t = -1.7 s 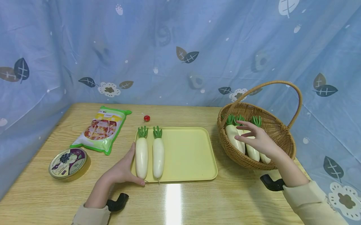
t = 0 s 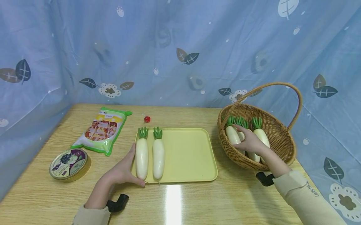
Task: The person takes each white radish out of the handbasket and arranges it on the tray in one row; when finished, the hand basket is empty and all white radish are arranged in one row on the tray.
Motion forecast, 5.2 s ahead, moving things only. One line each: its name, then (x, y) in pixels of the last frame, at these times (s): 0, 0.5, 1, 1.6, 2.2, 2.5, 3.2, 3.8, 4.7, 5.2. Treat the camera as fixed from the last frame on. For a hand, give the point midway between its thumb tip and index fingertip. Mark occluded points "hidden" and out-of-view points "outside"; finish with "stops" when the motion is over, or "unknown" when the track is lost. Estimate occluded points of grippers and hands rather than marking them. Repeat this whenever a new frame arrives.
white radish with green top: (234, 137) (236, 137) (241, 135) (247, 132) (250, 134) (251, 137) (248, 154) (239, 161) (209, 162) (196, 160)
right hand: (234, 135) (236, 134) (241, 130) (249, 124) (253, 124) (254, 128) (250, 145) (240, 153) (208, 156) (196, 154)

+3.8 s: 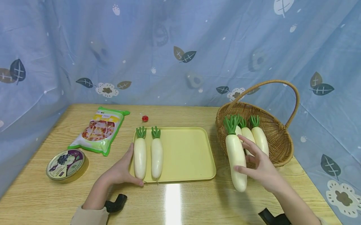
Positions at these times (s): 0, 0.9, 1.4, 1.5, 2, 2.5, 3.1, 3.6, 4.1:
white radish with green top: (236, 159) (207, 161) (194, 159) (191, 157) (181, 154) (174, 155) (169, 156) (164, 157) (163, 156)
right hand: (238, 151) (207, 155) (194, 153) (191, 151) (181, 147) (173, 148) (167, 150) (162, 150) (162, 150)

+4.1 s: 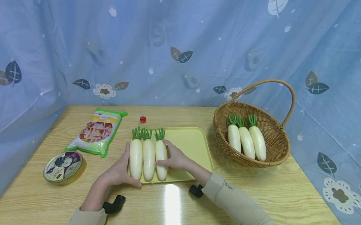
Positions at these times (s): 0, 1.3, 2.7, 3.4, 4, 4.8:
white radish with green top: (161, 157) (170, 157) stops
right hand: (160, 151) (167, 148) (185, 143) (205, 141) (224, 137) (249, 134)

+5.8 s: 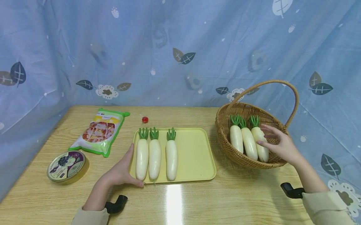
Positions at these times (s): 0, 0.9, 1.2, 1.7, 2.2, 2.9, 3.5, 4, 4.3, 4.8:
white radish with green top: (260, 142) (260, 142) (260, 142) (260, 142) (260, 142) (261, 142) (261, 141) (261, 136) stops
right hand: (262, 133) (261, 132) (259, 133) (258, 136) (258, 138) (259, 137) (259, 135) (262, 130) (261, 128) (259, 126)

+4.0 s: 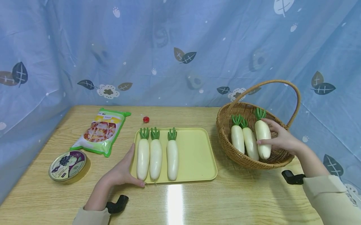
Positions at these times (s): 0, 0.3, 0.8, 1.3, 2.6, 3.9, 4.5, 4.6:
white radish with green top: (263, 137) (263, 135) (261, 135) (257, 141) (234, 159) (200, 161) (192, 158) (191, 158)
right hand: (264, 130) (263, 128) (261, 127) (257, 133) (231, 152) (196, 154) (188, 153) (187, 153)

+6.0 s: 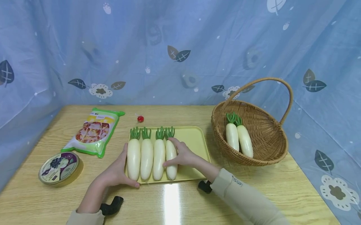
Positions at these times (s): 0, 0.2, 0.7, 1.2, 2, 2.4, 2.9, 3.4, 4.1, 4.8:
right hand: (166, 151) (165, 152) (164, 152) (167, 150) (174, 147) (185, 143) (204, 136) (223, 128) (241, 128) (248, 129)

